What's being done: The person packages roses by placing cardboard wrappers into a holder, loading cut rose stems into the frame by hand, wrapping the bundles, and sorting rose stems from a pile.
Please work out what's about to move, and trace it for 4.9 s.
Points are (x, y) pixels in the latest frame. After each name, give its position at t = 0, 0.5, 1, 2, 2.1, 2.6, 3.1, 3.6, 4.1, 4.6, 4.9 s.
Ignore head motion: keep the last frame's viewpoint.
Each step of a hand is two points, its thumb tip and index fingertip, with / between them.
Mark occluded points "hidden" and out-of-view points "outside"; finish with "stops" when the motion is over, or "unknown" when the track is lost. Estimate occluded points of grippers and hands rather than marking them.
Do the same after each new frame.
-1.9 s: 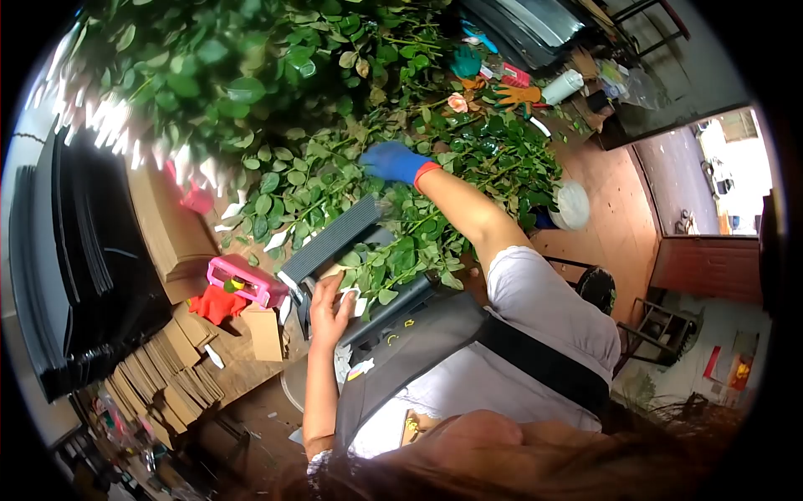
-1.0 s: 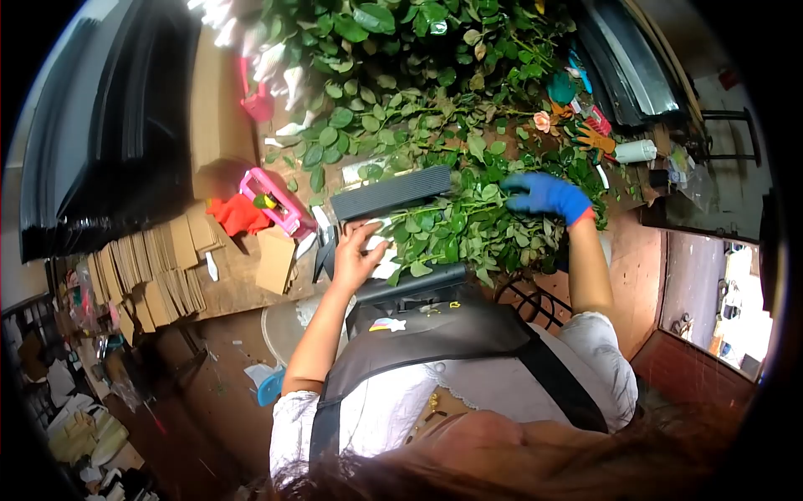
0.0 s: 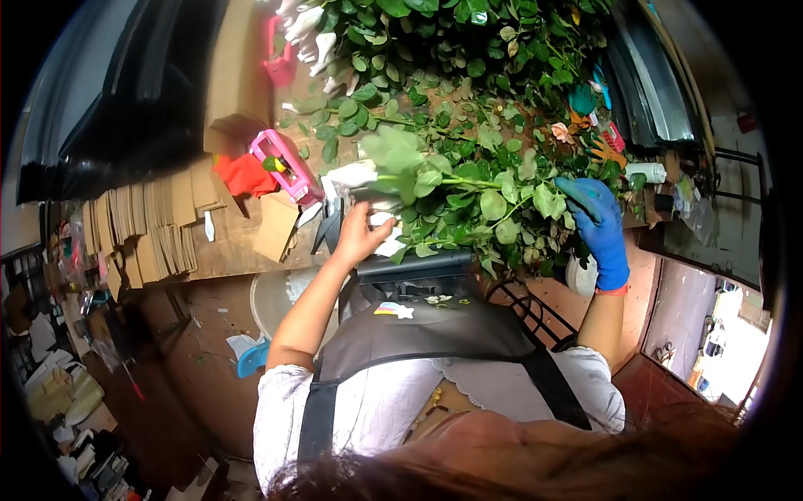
leafy rose stem with pink bud: (470, 183) (476, 191) (481, 188) (497, 191) (491, 187) (484, 191) (482, 194) (474, 195) (467, 189) stops
left hand: (388, 223)/(377, 204) (393, 221)/(383, 201) (392, 211)/(375, 199) (373, 202)/(366, 209) (371, 200)/(368, 207) (373, 217)/(361, 217) (372, 227)/(359, 234) (351, 247)/(337, 249) (368, 240)/(369, 251) (361, 253)/(337, 225) (389, 251)/(363, 203)
right hand: (574, 203)/(564, 182) (555, 204)/(547, 185) (409, 198)/(416, 186) (408, 202)/(416, 192) (409, 200)/(416, 191) (410, 214)/(415, 191) (409, 234)/(412, 192) (413, 227)/(411, 194) (413, 245)/(416, 238) (410, 244)/(412, 241) (404, 237)/(408, 228)

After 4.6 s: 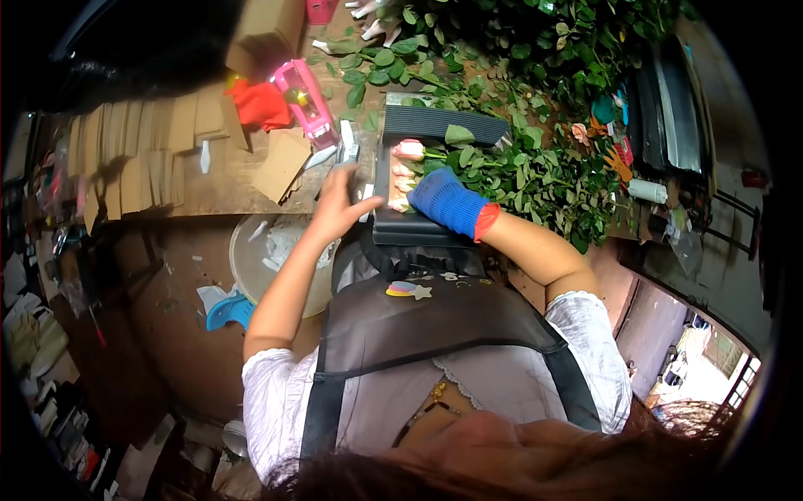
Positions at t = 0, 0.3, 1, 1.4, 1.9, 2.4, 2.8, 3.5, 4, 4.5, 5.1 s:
black corrugated wrapper sheet: (437, 175) (437, 175) (437, 175) (437, 175) (437, 175) (437, 175) (435, 201) (432, 176) (439, 169) (440, 160) (443, 170)
small brown cardboard piece: (281, 165) (281, 165) (281, 165) (281, 165) (281, 165) (281, 165) (281, 165) (281, 165) (281, 165) (274, 179) (325, 164)
left hand: (378, 204)/(356, 170) (406, 207)/(387, 153) (405, 195)/(394, 163) (408, 182)/(398, 170) (407, 173)/(392, 152) (407, 168)/(394, 157) (408, 168)/(397, 157) (365, 157)/(358, 163) (424, 191)/(436, 153) (422, 185)/(437, 155) (423, 180)/(439, 155)
right hand: (427, 204)/(428, 202) (425, 195)/(431, 186) (417, 178)/(424, 172) (424, 177)/(428, 156) (420, 171)/(424, 163) (413, 153)/(422, 151) (497, 226)/(501, 234) (440, 193)/(448, 169) (433, 208)/(439, 194) (282, 172)/(267, 164) (364, 172)/(360, 148)

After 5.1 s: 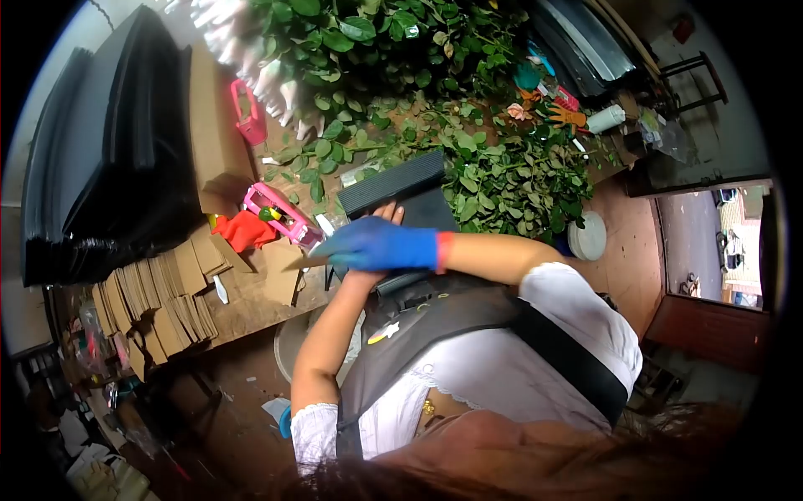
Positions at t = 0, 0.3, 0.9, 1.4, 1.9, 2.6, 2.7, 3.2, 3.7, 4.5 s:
leafy rose stem with white-netted bud: (361, 143) (361, 143) (361, 143) (375, 129) (459, 204) (474, 209) stops
small brown cardboard piece: (311, 261) (398, 234) (392, 224) stops
large bundle of roses: hidden hidden hidden hidden hidden hidden hidden hidden outside (386, 38)
green plastic tie strap: hidden hidden hidden hidden hidden hidden hidden hidden outside (444, 4)
left hand: (399, 235)/(401, 208) (398, 244)/(398, 224) (398, 251)/(394, 242) (401, 250)/(399, 242) (398, 265)/(385, 231) (398, 267)/(393, 255) (396, 264)/(395, 249) (401, 233)/(394, 211) (331, 166)/(307, 129) (204, 174)/(232, 143)
right hand: (341, 254)/(329, 237) (409, 233)/(426, 240) (390, 154)/(383, 147) (419, 126)/(404, 112) (531, 188)/(515, 175) outside outside unknown

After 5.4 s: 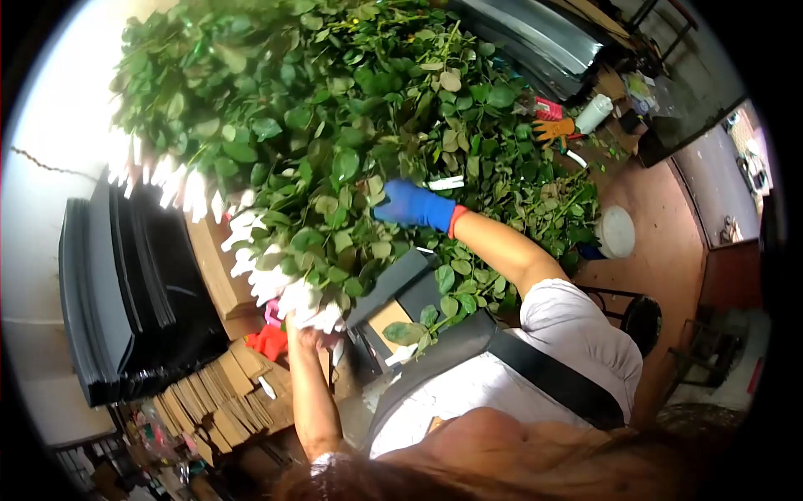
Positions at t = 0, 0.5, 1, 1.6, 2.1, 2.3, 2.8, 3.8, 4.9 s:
pruning shears with red and white handles: (570, 154) (570, 154) (570, 154) (590, 161) (587, 185) (552, 224) (449, 250) (457, 249) (583, 151)
green plastic tie strap: (439, 185) (437, 212) (437, 212) (437, 212) (437, 212) (437, 212) (437, 212) (406, 221) (312, 293)
left hand: (286, 300)/(292, 302) (290, 317)/(304, 309) (339, 348)/(332, 341) (395, 313)/(387, 301) (560, 233)/(532, 157) (584, 265)/(579, 213) (457, 254)/(443, 242) (423, 219)/(423, 225) (249, 350)/(261, 307)
right hand: (376, 213)/(388, 210) (448, 195)/(439, 182) (605, 163)/(606, 160) (604, 172)/(605, 171) (620, 211)/(602, 204) (581, 233)/(557, 239) (472, 333)/(451, 253) (493, 274)/(451, 237) (599, 141)/(602, 147)

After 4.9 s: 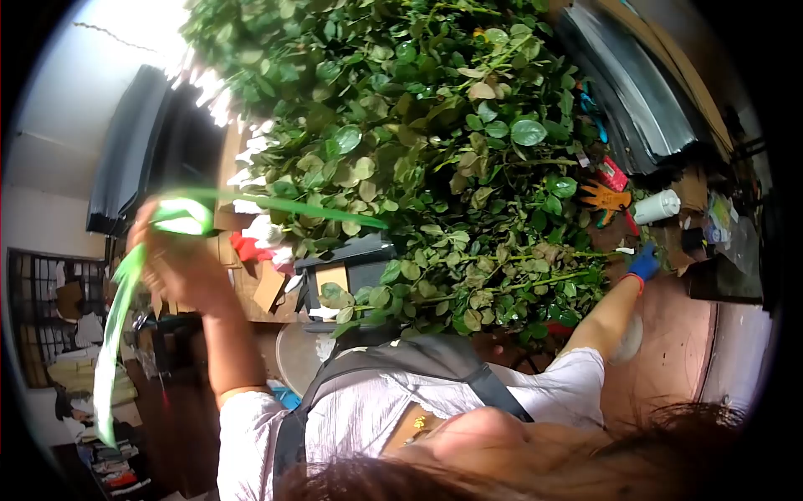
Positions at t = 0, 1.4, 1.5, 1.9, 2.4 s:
leafy rose stem with white-netted bud: hidden hidden (331, 170) (331, 161) (314, 106)
left hand: (143, 234)/(160, 213) (331, 320)/(332, 311) stops
right hand: (648, 239)/(648, 247) (371, 115)/(374, 88) (385, 143)/(384, 124) (386, 156)/(385, 139) (401, 92)/(386, 72)

